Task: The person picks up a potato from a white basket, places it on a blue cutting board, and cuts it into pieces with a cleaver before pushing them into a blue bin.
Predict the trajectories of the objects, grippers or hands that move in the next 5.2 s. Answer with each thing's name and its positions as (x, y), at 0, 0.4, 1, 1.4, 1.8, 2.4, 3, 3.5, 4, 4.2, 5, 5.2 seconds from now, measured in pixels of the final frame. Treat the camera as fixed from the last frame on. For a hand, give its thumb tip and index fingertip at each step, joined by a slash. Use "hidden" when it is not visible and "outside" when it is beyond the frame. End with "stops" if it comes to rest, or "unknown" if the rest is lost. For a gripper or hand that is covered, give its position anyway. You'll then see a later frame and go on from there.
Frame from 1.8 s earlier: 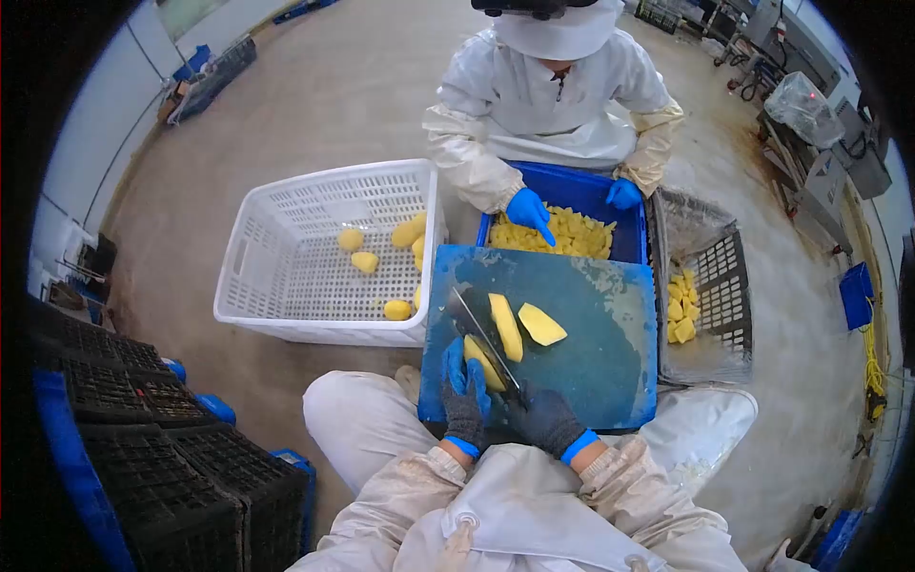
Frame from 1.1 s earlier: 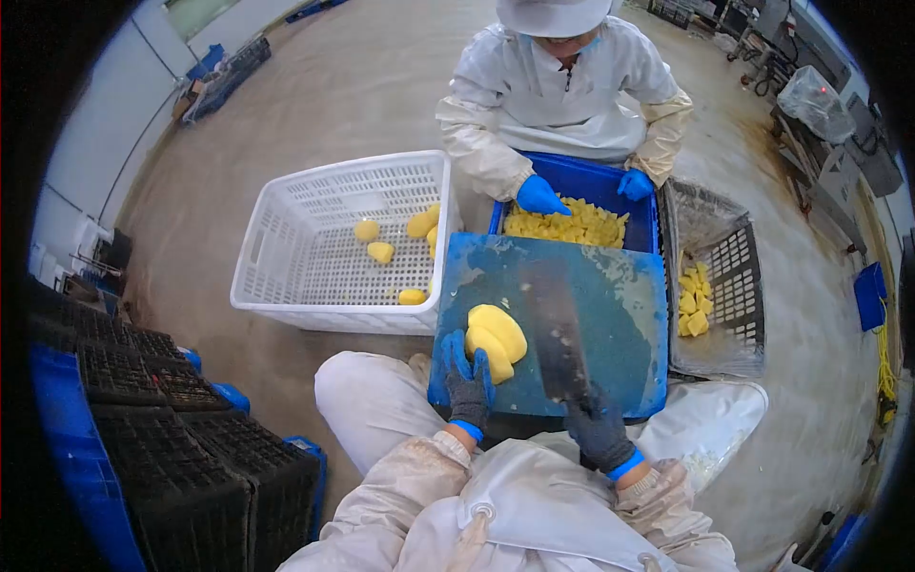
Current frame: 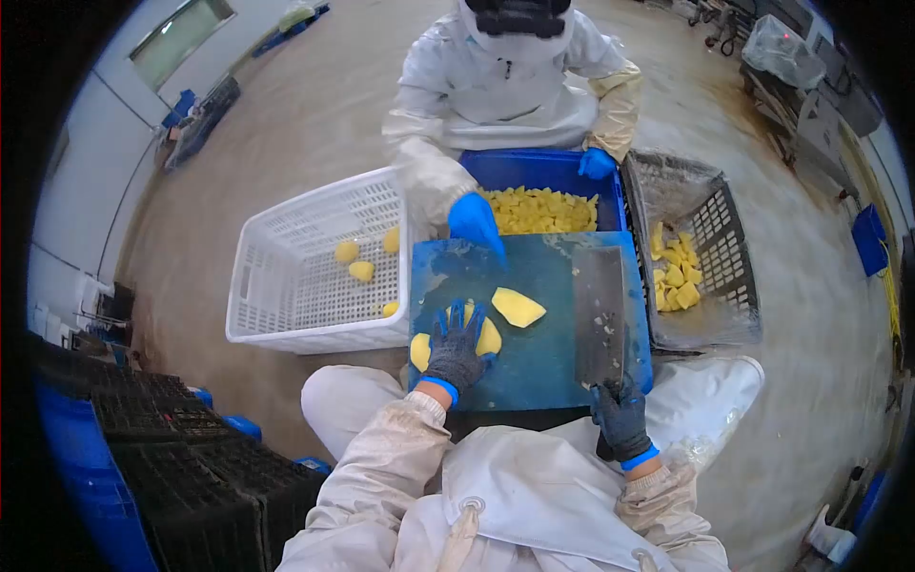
steel cleaver: (600, 315) (623, 312) (637, 310) (624, 311) (620, 312) (592, 320) (536, 316) (530, 319) (520, 320) (516, 312) (510, 328) (513, 331)
peeled potato end slice: (518, 306) (518, 306) (534, 292) (522, 328) (522, 330) (524, 345) (519, 335) stops
peeled potato middle slab: (486, 336) (531, 329) (523, 324) (533, 335) (531, 334) (533, 346) (520, 335) stops
left hand: (492, 356)/(481, 304) (541, 339)/(523, 289) (542, 284)/(541, 274) (525, 328)/(533, 304) (513, 340)/(539, 302) (514, 353)/(549, 317) (504, 364)/(514, 339) (503, 363)/(513, 338) (502, 361)/(514, 339) (502, 361)/(509, 340) (495, 371)/(504, 344) (497, 371)/(506, 346)
right hand: (596, 387)/(595, 382) (608, 384)/(612, 375) (619, 380)/(629, 359) (611, 381)/(613, 372) (608, 381)/(611, 377) (603, 388)/(605, 386) (579, 377)/(586, 370) (575, 378)/(584, 371) (563, 372)/(567, 365) (558, 368)/(564, 360) (556, 381)/(565, 378) (559, 386)/(565, 381)

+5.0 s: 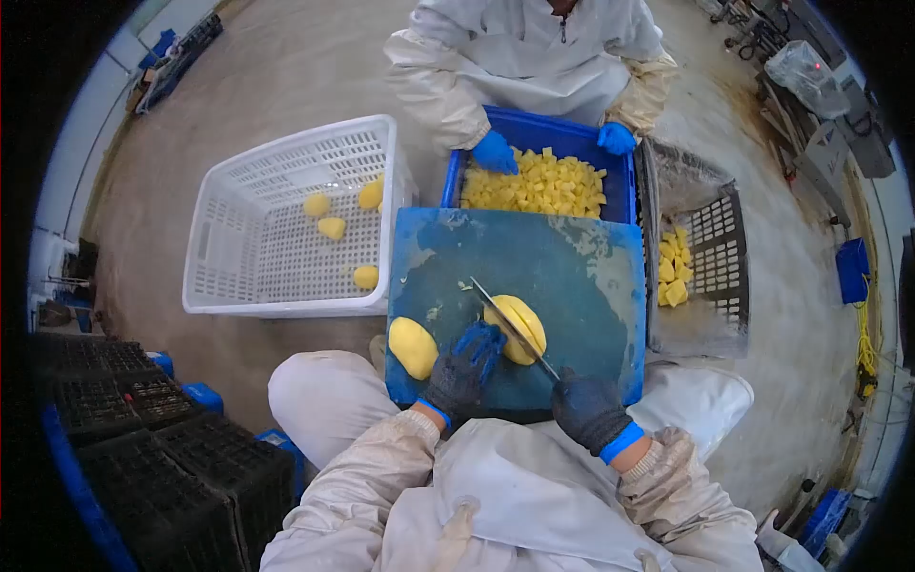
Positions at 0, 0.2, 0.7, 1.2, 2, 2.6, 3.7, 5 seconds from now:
steel cleaver: (509, 325) (511, 327) (495, 310) (646, 333) (589, 332) (569, 324) (532, 307) (517, 347)
peeled potato end slice: (515, 327) (516, 329) (518, 330) (525, 340) (531, 313) (528, 312) (521, 313) (521, 315)
peeled potato middle slab: (515, 330) (516, 332) (518, 333) (525, 345) (530, 316) (528, 315) stops
left hand: (486, 367)/(499, 339) (489, 368)/(502, 342) (485, 371)/(497, 349) (496, 343)/(547, 313) (530, 340)/(502, 287) (523, 337)/(504, 293) (519, 340)/(500, 298) (495, 341)/(486, 313)
right hand: (556, 390)/(564, 385) (557, 393)/(562, 385) (535, 377)/(537, 366) (632, 417)/(634, 407) (603, 399)/(611, 395) (590, 392)/(598, 384) (553, 381)/(563, 379) (539, 419)/(554, 410)

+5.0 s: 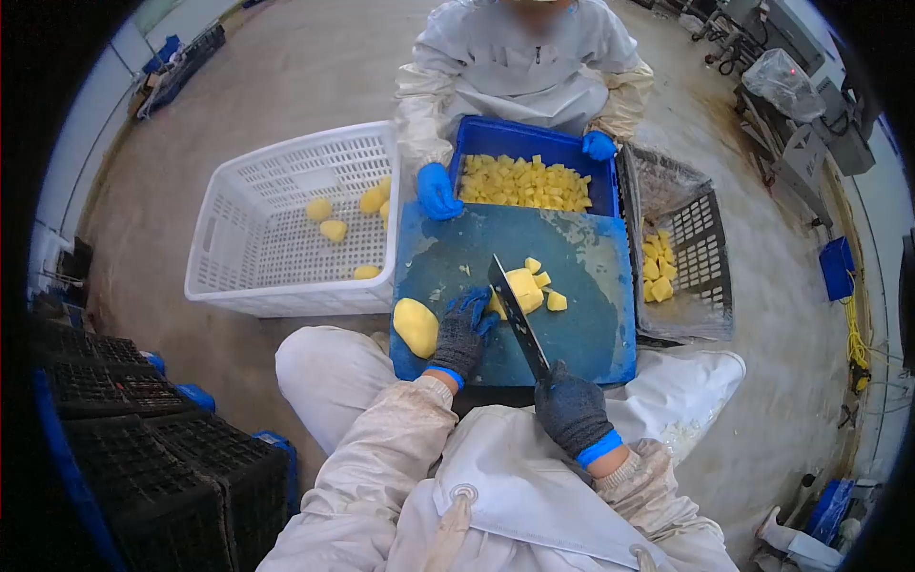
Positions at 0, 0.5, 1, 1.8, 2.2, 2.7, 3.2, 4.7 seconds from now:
steel cleaver: (518, 316) (536, 307) (527, 374) (533, 358) (529, 353) (510, 291) (528, 283) (483, 324)
peeled potato middle slab: (520, 293) (508, 299) (531, 292) (513, 279) (513, 279) (502, 262) (507, 250) (535, 269)
peeled potato half: (416, 326) (416, 326) (416, 326) (416, 326) (416, 326) (422, 327) (427, 330) (465, 328)
left hand: (495, 316)/(486, 291) (483, 313)/(478, 289) (531, 310)/(515, 256) (506, 232)/(505, 216) (416, 263)/(414, 250) (408, 320)/(397, 291) (415, 348)/(409, 298) (449, 336)/(436, 334)
right hand: (542, 383)/(555, 377) (571, 376)/(577, 363) (595, 378)/(586, 374) (595, 375)/(587, 363) (594, 366)/(587, 357) (574, 297)/(573, 288) (587, 297)/(587, 292) (543, 355)/(550, 352)

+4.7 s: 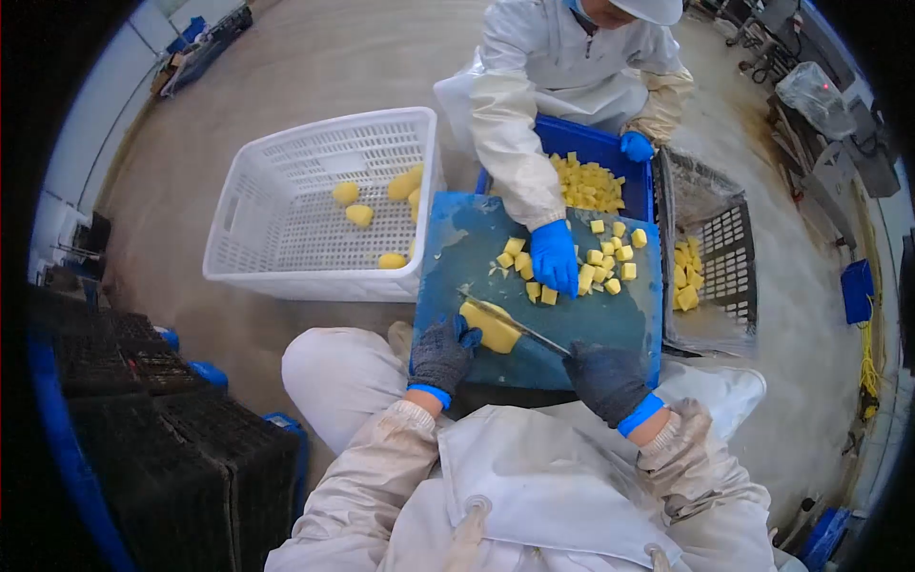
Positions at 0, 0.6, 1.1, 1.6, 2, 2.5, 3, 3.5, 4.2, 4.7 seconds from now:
steel cleaver: (512, 325) (505, 328) (487, 323) (645, 321) (584, 327) (543, 330) (530, 317) (517, 320) (507, 337) (580, 326)
peeled potato half: (492, 326) (492, 324) (494, 324) (504, 332) (517, 314) (506, 319) stops
left hand: (476, 334)/(462, 331) (471, 334)/(458, 333) (472, 339)/(460, 332) (481, 342)/(504, 307) (515, 334)/(494, 298) (495, 340)/(480, 309) (494, 343)/(481, 313) (496, 339)/(480, 309) (487, 340)/(476, 317) (478, 347)/(464, 315)
right hand: (571, 362)/(578, 358) (563, 368)/(571, 366) (548, 371)/(551, 369) (640, 400)/(638, 394) (604, 405)/(610, 401) (568, 396)/(577, 386) (560, 384)/(568, 379) (545, 381)/(554, 375) (537, 404)/(546, 398) (595, 400)/(601, 392)

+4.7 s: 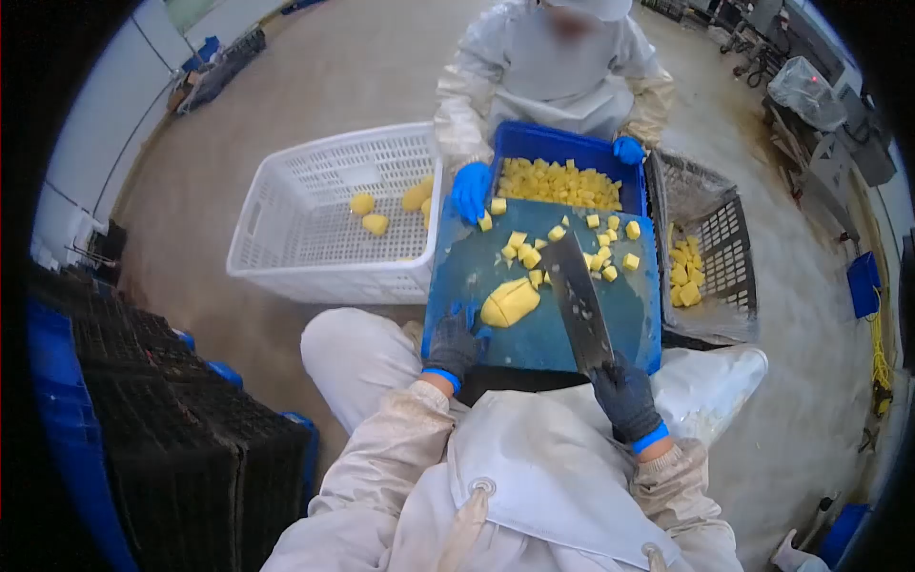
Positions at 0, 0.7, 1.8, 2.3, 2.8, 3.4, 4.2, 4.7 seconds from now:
steel cleaver: (576, 300) (567, 335) (613, 345) (622, 342) stops
peeled potato half: (510, 302) (514, 299) (534, 292) stops
left hand: (485, 330)/(472, 301) (505, 325)/(489, 293) (488, 304)/(483, 289) (490, 303)/(485, 288) stops
right hand: (594, 369)/(600, 363) (595, 394)/(596, 395) (618, 394)/(616, 393) (623, 388)/(621, 388) (625, 379)/(621, 383) stops

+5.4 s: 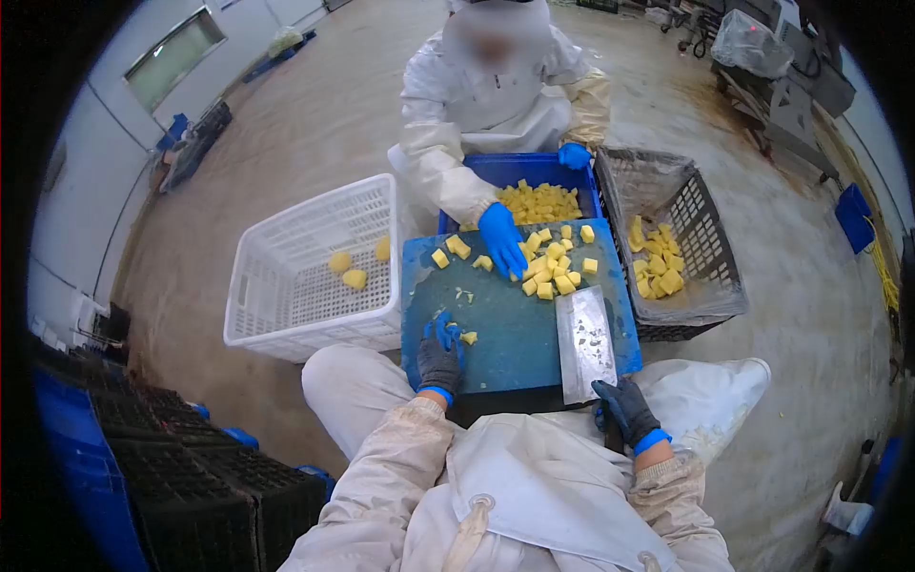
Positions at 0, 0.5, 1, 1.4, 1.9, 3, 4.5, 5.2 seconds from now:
steel cleaver: (586, 343) (586, 345) (587, 344) (586, 345) (586, 344) (582, 344) (570, 301) (561, 325)
peeled potato middle slab: (550, 263) (550, 263) (550, 263) (550, 263) (550, 263) (550, 263) (531, 253) (502, 248)
peeled potato half: (533, 259) (533, 259) (533, 259) (533, 259) (533, 259) (533, 259) (521, 254) (488, 254)
left hand: (455, 330)/(447, 315) (455, 330)/(447, 315) (456, 331)/(448, 316) (457, 331)/(448, 315) (458, 332)/(447, 315) (463, 335)/(445, 316) (448, 336)/(449, 333) (445, 321)/(428, 312)
right hand: (595, 383)/(596, 393) (594, 385)/(595, 389) (593, 385)/(594, 386) (593, 385)/(594, 389) (594, 384)/(594, 391) (593, 387)/(594, 385) (601, 318)/(603, 329) (617, 349)/(620, 342)

